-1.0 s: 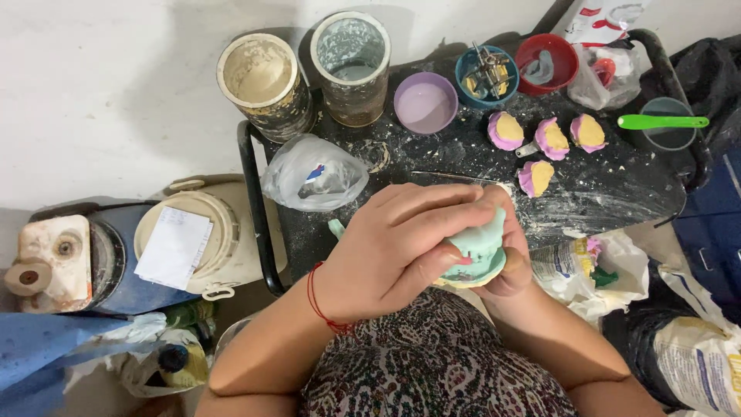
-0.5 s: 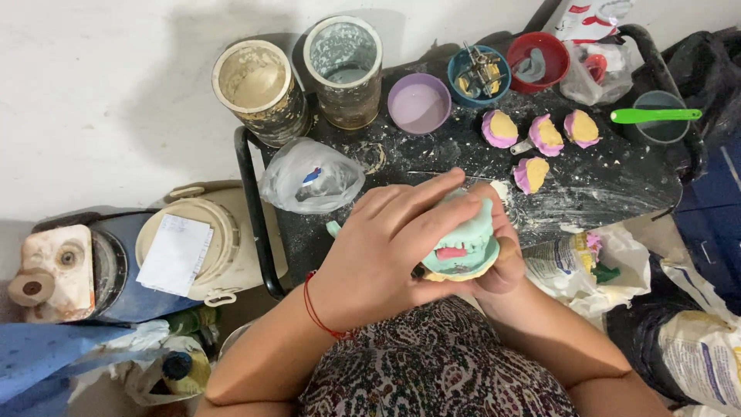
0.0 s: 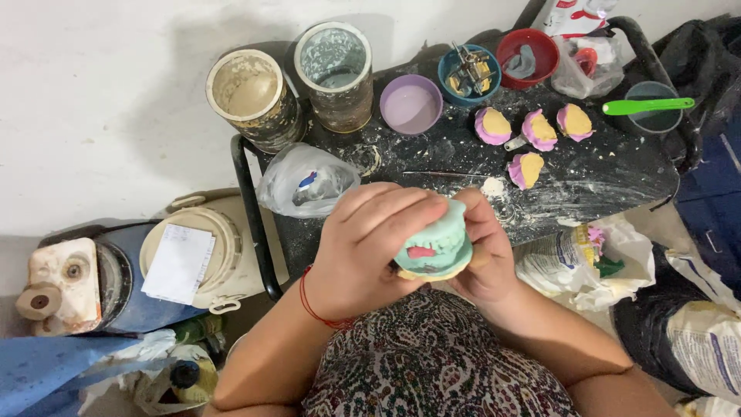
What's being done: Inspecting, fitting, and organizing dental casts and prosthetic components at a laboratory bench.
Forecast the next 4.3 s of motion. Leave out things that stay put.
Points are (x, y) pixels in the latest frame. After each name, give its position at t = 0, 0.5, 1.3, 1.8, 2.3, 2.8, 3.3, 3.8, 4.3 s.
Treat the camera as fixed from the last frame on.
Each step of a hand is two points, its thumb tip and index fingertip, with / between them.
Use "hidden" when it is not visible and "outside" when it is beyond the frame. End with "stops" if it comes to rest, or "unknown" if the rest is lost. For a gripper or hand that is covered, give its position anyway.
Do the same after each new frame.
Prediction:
mint-green upper and lower dental cast set: (437, 241) (435, 242) (438, 248) (432, 234) (424, 237) (431, 245) (432, 258) (382, 279) (329, 180)
left hand: (443, 256)/(440, 204) (439, 272)/(422, 211) (441, 269)/(414, 210) (438, 270)/(412, 196) (413, 250)/(412, 200) (426, 252)/(426, 223) (423, 298)/(409, 253) (390, 301)/(380, 269) (320, 223)/(291, 188)
right hand: (473, 260)/(451, 215) (426, 287)/(449, 219) (433, 291)/(447, 222) (439, 268)/(441, 195) (453, 259)/(449, 205) (459, 264)/(461, 212) (459, 265)/(452, 220) (405, 283)/(386, 263) (342, 193)/(337, 163)

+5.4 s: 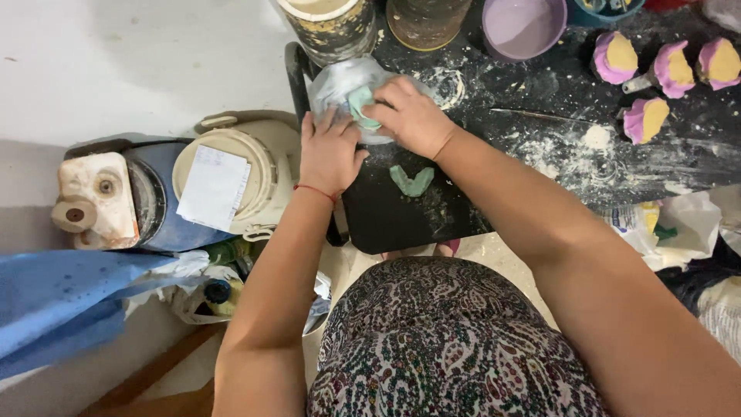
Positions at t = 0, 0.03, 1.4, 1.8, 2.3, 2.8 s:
small green U-shaped dental arch: (411, 185) (411, 185) (474, 100) (493, 93) stops
lilac plastic bowl: (523, 25) (523, 25) (523, 25) (523, 25) (507, 19) (515, 111)
left hand: (368, 154)/(356, 138) (367, 154)/(355, 139) (444, 187)/(441, 169) (481, 153)/(476, 131) (484, 47)/(467, 28) (477, 125)/(472, 106)
right hand: (374, 128)/(370, 112) (375, 127)/(370, 113) (505, 82)/(502, 75) (542, 88)/(546, 72) (562, 189)/(564, 194) (607, 223)/(615, 219)

